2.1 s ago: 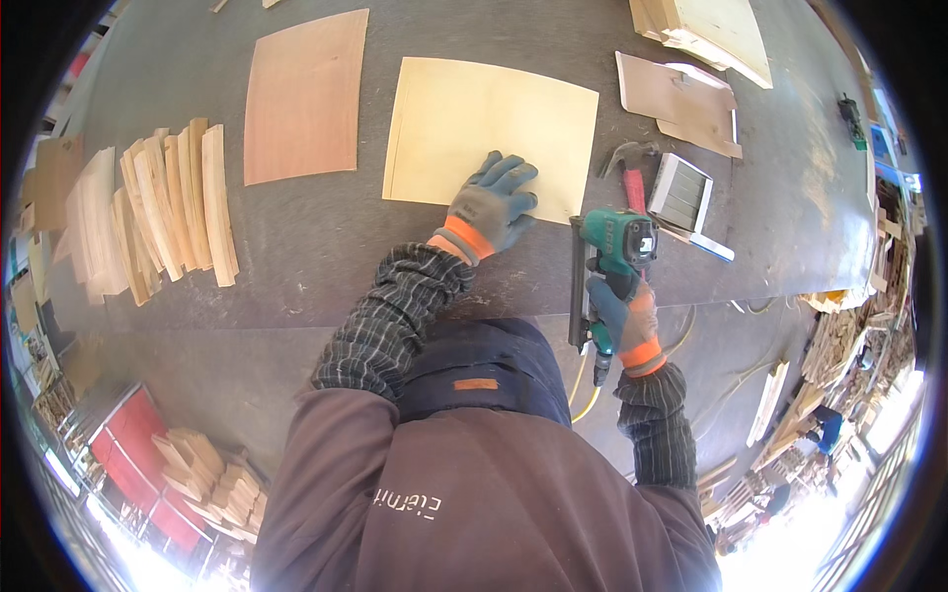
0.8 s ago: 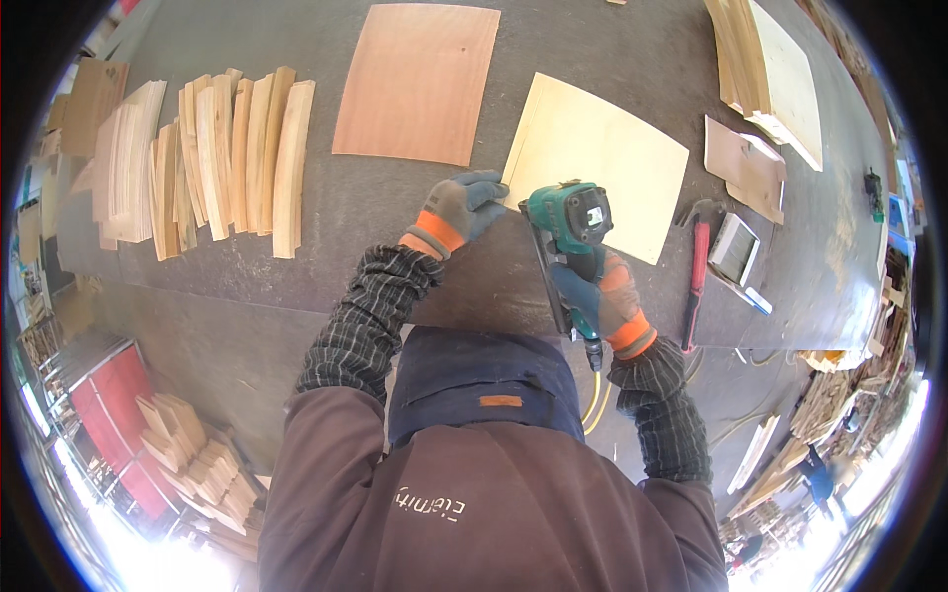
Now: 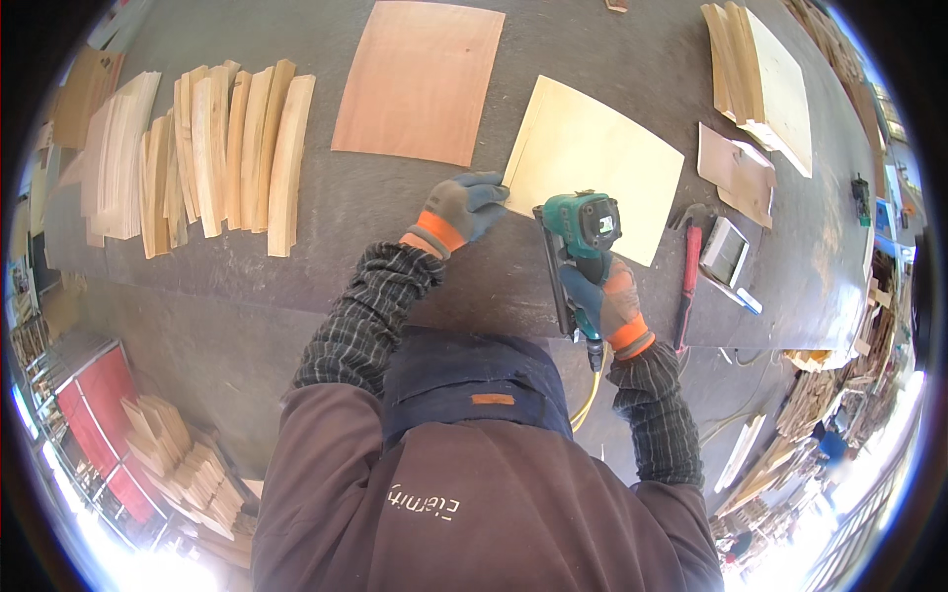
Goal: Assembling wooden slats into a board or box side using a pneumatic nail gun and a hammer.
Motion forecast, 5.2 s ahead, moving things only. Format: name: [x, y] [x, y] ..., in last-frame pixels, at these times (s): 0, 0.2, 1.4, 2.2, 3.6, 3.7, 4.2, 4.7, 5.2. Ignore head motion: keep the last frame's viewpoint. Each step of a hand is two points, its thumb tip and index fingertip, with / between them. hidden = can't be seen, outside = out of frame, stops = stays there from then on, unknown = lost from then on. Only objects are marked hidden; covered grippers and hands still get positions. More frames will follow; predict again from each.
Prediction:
pale plywood panel: [592, 167] [592, 168] [587, 176] [549, 195] stops
teal pneumatic nail gun: [581, 241] [596, 252] [681, 306] [661, 277] stops
red-handled claw hammer: [692, 262] [692, 262] [692, 262] [692, 262] [665, 326] [622, 326] [617, 317] [690, 222] [679, 163]
left hand: [503, 210]/[507, 192] [501, 209]/[504, 192] [487, 214]/[489, 198] [436, 242]/[433, 221] [546, 232]/[555, 198] [549, 233]/[557, 200] [546, 230]/[553, 198] [476, 196]/[458, 158] [395, 151]/[344, 126]
right hand: [570, 273]/[571, 266] [583, 282]/[583, 273] [658, 325]/[656, 309] [646, 293]/[666, 277] [624, 363]/[631, 351] [607, 360]/[616, 350] [605, 363]/[609, 365] [674, 278]/[683, 274] [681, 212]/[698, 208]

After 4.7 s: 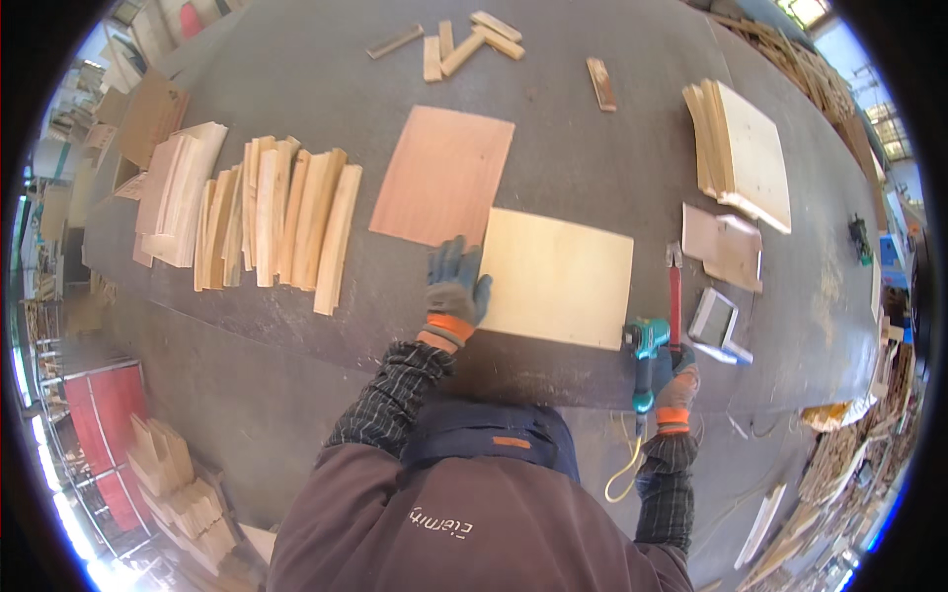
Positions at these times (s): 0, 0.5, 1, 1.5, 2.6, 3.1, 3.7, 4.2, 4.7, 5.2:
teal pneumatic nail gun: [646, 349] [646, 349] [646, 349] [646, 349] [646, 349] [646, 349] [646, 349] [646, 349] [651, 344] [670, 342]
red-handled claw hammer: [675, 296] [672, 246] hidden hidden [671, 248] stops
short wooden block: [499, 41] [499, 41] [499, 41] [507, 51] [472, 251] [487, 266] [487, 271] stops
left hand: [492, 279]/[479, 247] [429, 238]/[389, 212] [467, 230]/[456, 207] [463, 240]/[454, 218] [482, 275]/[482, 278] [487, 287]/[503, 288] [487, 296]/[511, 298] [496, 294]/[505, 299] [500, 294]/[502, 295] [495, 288]/[500, 290]
right hand: [664, 348]/[674, 345] [676, 291]/[693, 285] [560, 109]/[578, 92] [521, 76]/[528, 78] [517, 327]/[518, 283] [534, 329]/[527, 290] [537, 332]/[528, 296] [538, 335]/[529, 298] [641, 363]/[678, 341] [657, 359]/[658, 354]

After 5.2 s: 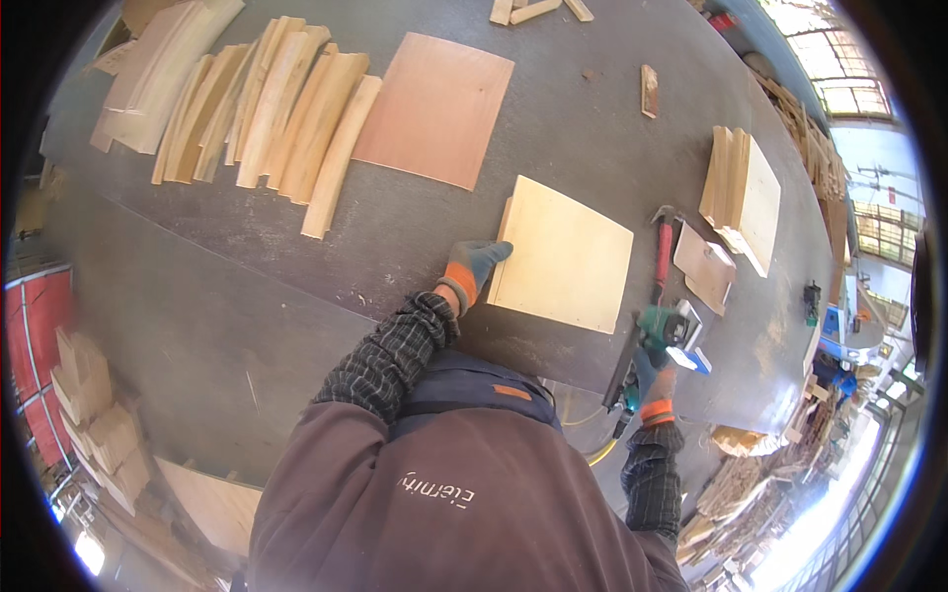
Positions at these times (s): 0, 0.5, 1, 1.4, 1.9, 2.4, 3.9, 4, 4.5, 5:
teal pneumatic nail gun: [656, 340] [564, 218] [563, 219] [562, 237] [553, 249] [544, 269] [620, 391] [616, 391] [619, 381] [630, 355]
short wooden block: [501, 10] [501, 10] [501, 10] [501, 10] [501, 10] [501, 10] [501, 10] [513, 3] [532, 39] [615, 238]
left hand: [510, 245]/[509, 248] [517, 247]/[518, 252] [518, 248]/[517, 254] [518, 249]/[517, 255] [500, 301]/[484, 269] [494, 294]/[490, 274] [521, 38]/[503, 15] [521, 30]/[505, 10] [504, 48]/[519, 57] [596, 267]/[599, 268]
right hand: [640, 352]/[640, 348] [557, 239]/[558, 251] [554, 240]/[557, 254] [554, 257]/[557, 272] [543, 273]/[543, 285] [532, 292]/[533, 301] [614, 398]/[621, 393] [611, 400]/[619, 393] [622, 377]/[633, 365] [634, 377]/[654, 358]

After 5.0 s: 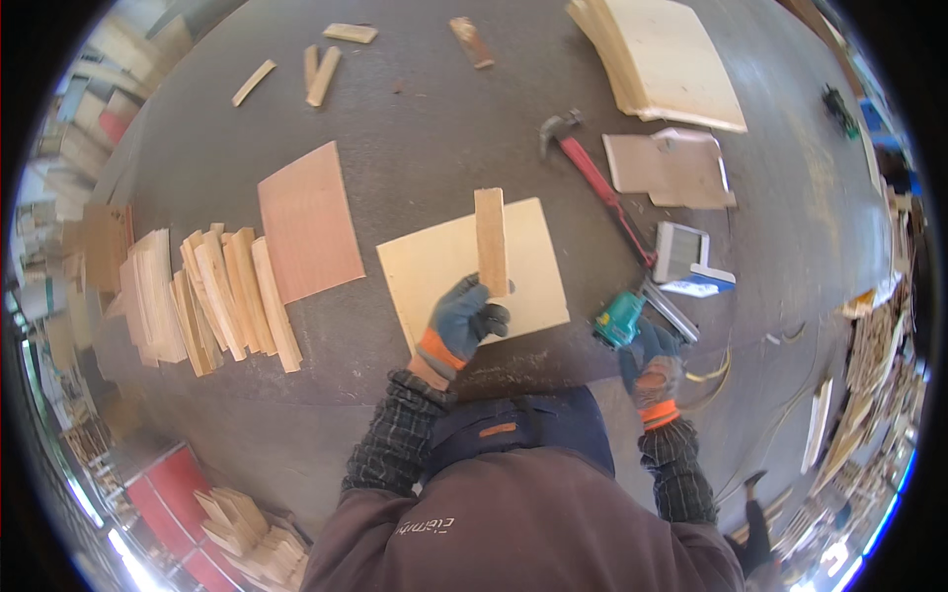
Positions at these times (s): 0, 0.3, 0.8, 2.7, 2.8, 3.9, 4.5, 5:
pale plywood panel: [471, 275] [471, 275] [483, 290] [490, 351] [490, 351] [477, 331] stops
teal pneumatic nail gun: [628, 321] [634, 324] [634, 324] [634, 324] [634, 324] [595, 355] [577, 358] [582, 332]
short wooden block: [490, 241] [571, 285] [587, 255] [557, 334] [556, 333] hidden hidden hidden
left hand: [483, 286]/[500, 277] [563, 328]/[559, 322] [546, 219]/[522, 210] [549, 329]/[547, 308] [545, 329]/[546, 306] [521, 281]/[512, 256] [523, 283]/[514, 258] [540, 269]/[516, 258]
right hand: [628, 353]/[644, 319] [576, 318]/[571, 305] [585, 290]/[590, 275] [552, 391]/[550, 365] [552, 391]/[550, 365] [598, 385]/[595, 371] [578, 382]/[576, 372] [582, 361]/[579, 350]

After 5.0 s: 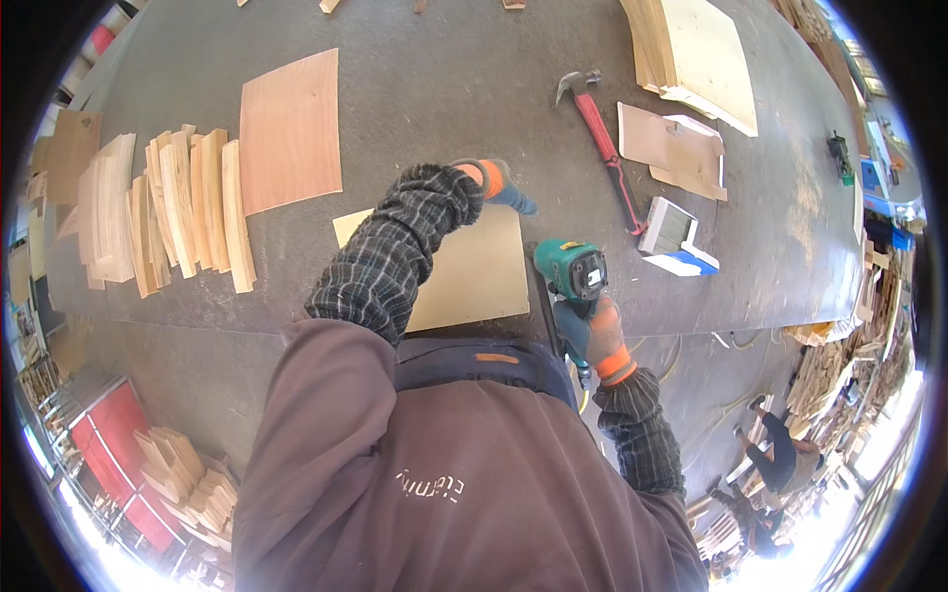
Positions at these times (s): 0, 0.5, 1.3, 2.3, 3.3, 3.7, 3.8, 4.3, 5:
pale plywood panel: [447, 266] [445, 269] [445, 268] [444, 230] [433, 224] stops
teal pneumatic nail gun: [569, 278] [554, 246] [553, 276] [617, 300] [611, 282] stops
red-handled claw hammer: [598, 136] [598, 136] [598, 136] [598, 136] [603, 141] [550, 230] [569, 220] [610, 260] [568, 283]
left hand: [524, 211]/[499, 198] [520, 209]/[501, 196] [520, 204]/[504, 193] [523, 175]/[501, 163] [481, 217]/[471, 184] stops
right hand: [562, 310]/[559, 299] [549, 277]/[547, 266] [549, 303]/[548, 293] [611, 313]/[618, 292] [609, 197]/[614, 191] [556, 281]/[560, 280] [564, 272]/[566, 270] [584, 308]/[584, 298] [567, 329]/[571, 331]

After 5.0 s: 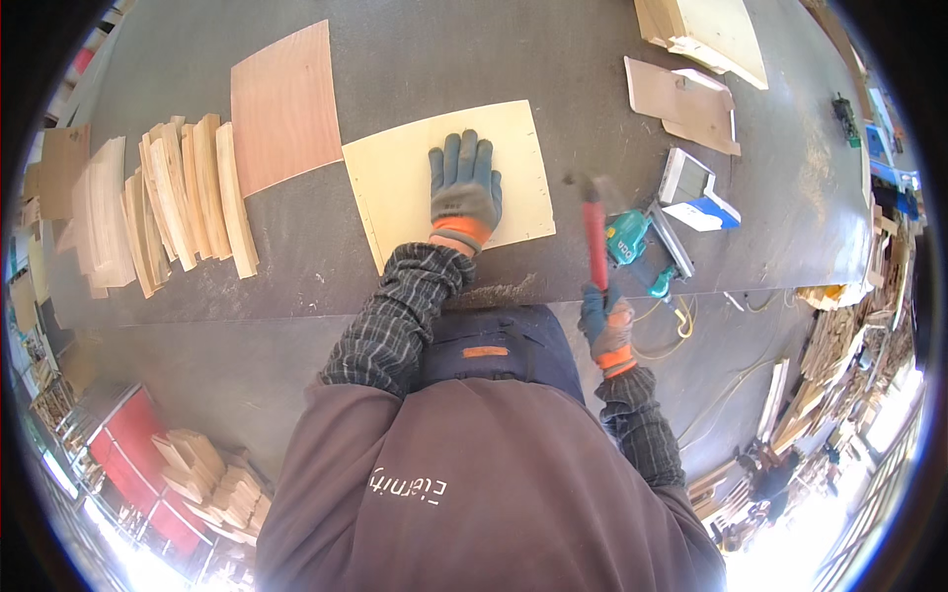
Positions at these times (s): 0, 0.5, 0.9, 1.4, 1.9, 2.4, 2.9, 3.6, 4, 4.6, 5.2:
pale plywood panel: [449, 182] [456, 187] [434, 183] [435, 196] [463, 175] [480, 125] [503, 101] [552, 111] [568, 113] [567, 115] [575, 115]
red-handled claw hammer: [595, 240] [622, 207] [620, 175] [600, 93] [546, 98] [546, 98] [546, 98] hidden hidden hidden hidden
long wooden slat: [233, 201] [233, 201] [233, 201] [233, 201] [233, 201] [245, 194] [359, 230] [298, 205] stops
long wooden slat: [213, 186] [213, 186] [213, 186] [213, 186] [213, 186] [213, 186] [213, 186] [176, 238] [129, 303] stops
long tan wooden slat: hidden hidden hidden [194, 202] [194, 202] [194, 202] [194, 202] [194, 202] [210, 198] [238, 202] [246, 196]
left hand: [501, 175]/[490, 142] [453, 147]/[431, 111] [398, 152]/[398, 149] [420, 234]/[428, 234] [451, 242]/[450, 238] [272, 256]/[253, 259] [311, 276]/[296, 258] [248, 233]/[228, 236] [237, 248]/[251, 241] [251, 259]/[260, 254] [232, 236]/[219, 238]
right hand: [592, 292]/[596, 294] [610, 259]/[610, 262] [612, 226]/[613, 230] [618, 142]/[636, 120] [532, 247]/[515, 204] [549, 193]/[530, 156] [576, 148]/[575, 119] [619, 151]/[616, 128] [629, 149]/[629, 126] [630, 149]/[629, 123] [638, 149]/[639, 126]

